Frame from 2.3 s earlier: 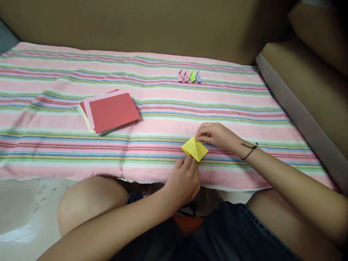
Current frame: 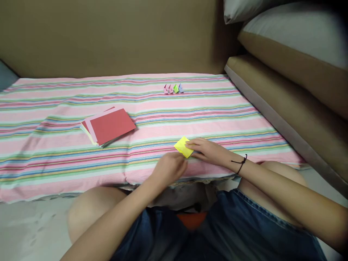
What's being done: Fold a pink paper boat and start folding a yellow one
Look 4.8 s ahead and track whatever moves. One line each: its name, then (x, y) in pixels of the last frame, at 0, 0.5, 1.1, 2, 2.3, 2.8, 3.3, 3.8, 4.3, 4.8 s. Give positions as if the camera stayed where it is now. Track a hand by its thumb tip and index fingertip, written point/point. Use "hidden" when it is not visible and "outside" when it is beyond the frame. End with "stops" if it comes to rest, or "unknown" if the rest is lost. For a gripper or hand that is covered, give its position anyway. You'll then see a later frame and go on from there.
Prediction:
left hand: (185, 162)/(186, 160) (179, 146)/(179, 148) (181, 145)/(178, 144) (181, 146)/(178, 149) (180, 146)/(177, 149) (178, 146)/(177, 150) (176, 147)/(175, 147) (193, 161)/(189, 150) (196, 163)/(187, 152) (194, 160)/(183, 151)
right hand: (192, 155)/(184, 149) (192, 150)/(186, 148) (191, 143)/(193, 144) (190, 140)/(191, 145) stops

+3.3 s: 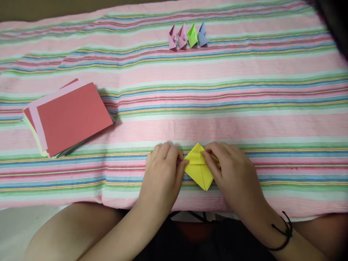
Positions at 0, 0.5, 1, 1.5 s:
left hand: (182, 159)/(180, 162) (209, 197)/(203, 173) (216, 202)/(201, 172) (212, 199)/(194, 171)

